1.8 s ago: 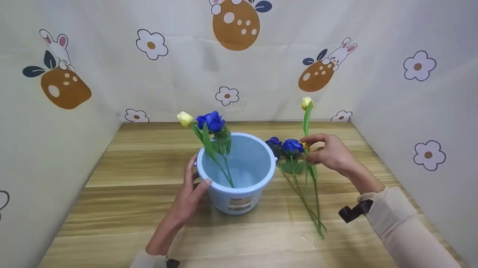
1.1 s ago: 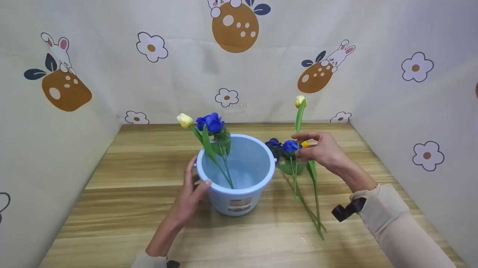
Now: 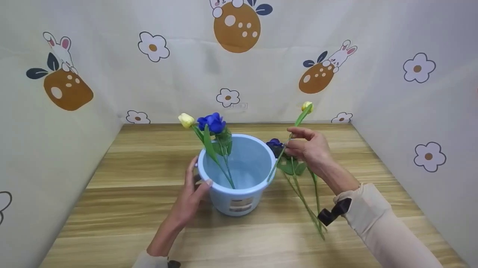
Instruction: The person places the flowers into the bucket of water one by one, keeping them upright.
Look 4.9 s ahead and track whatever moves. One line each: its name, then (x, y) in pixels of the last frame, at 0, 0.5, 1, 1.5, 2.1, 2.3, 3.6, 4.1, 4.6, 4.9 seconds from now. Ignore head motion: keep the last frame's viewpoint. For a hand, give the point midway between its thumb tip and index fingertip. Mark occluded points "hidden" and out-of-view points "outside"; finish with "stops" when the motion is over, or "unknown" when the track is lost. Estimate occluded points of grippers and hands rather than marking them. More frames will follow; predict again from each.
pale yellow tulip: (290, 137) (286, 136) (280, 133) (270, 127) (255, 129) (251, 131) (235, 141) (234, 146) stops
right hand: (283, 139) (278, 138) (270, 140) (260, 144) (247, 150) (244, 152) (233, 162) (231, 166) stops

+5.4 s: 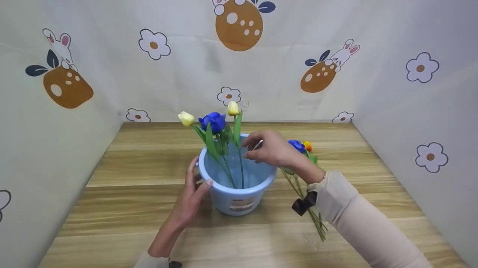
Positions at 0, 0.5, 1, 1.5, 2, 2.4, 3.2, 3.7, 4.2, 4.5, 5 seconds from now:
orange tulip: (314, 162) (314, 162) (314, 162) (314, 162) (314, 162) (314, 162) (320, 181) (320, 181) (325, 179) (329, 177) (332, 178)
right hand: (241, 155) (248, 150) (263, 146) (281, 145) (296, 152) (302, 162) (313, 184) (313, 187) (320, 187) (327, 184) (326, 188)

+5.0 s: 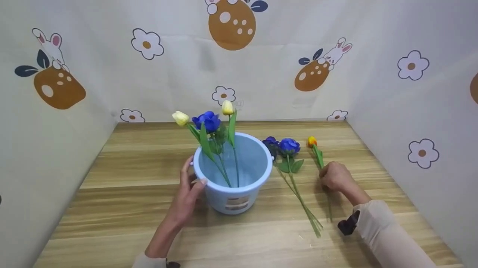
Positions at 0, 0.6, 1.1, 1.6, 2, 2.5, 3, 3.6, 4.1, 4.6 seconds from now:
orange tulip: (324, 175) (321, 171) (319, 159) (306, 147) (296, 140) (287, 133) (281, 130) (277, 128) (272, 125) (260, 129)
right hand: (321, 185) (318, 178) (313, 168) (300, 156) (289, 149) (279, 142) (273, 138) (269, 135) (263, 136) (251, 142)

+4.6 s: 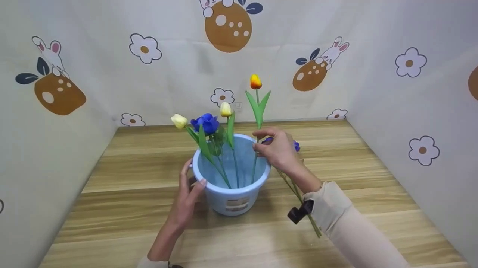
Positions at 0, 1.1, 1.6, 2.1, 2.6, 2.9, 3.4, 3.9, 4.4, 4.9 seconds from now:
orange tulip: (258, 130) (246, 137) (244, 139) (242, 143) stops
right hand: (250, 143) (239, 150) (239, 156) (239, 165) (235, 159) (240, 153) (256, 148) (277, 156) (288, 169) (291, 173)

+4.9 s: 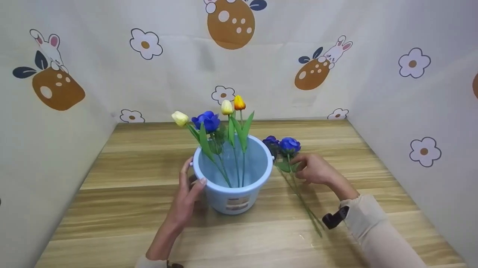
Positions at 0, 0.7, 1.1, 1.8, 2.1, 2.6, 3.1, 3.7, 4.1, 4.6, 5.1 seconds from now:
blue rose: (292, 176) (292, 176) (293, 176) (300, 177) (301, 176) (302, 172) (299, 163) (298, 157) (298, 155) (298, 150) (296, 147)
right hand: (292, 173) (291, 180) (290, 183) (294, 181) (298, 178) (299, 173) (295, 163) (294, 155) (296, 152) (296, 144) (295, 140)

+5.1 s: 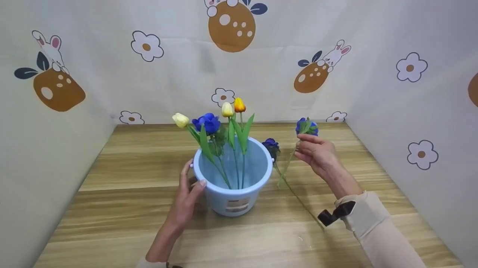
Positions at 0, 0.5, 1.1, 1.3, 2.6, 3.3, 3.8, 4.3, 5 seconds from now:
blue rose: (296, 150) (292, 145) (288, 139) (287, 138) (274, 135) (268, 136) (262, 139) (259, 141) (257, 148)
right hand: (294, 142) (293, 139) (289, 133) (288, 133) (267, 137) (260, 142) (255, 146) (251, 148) (248, 156)

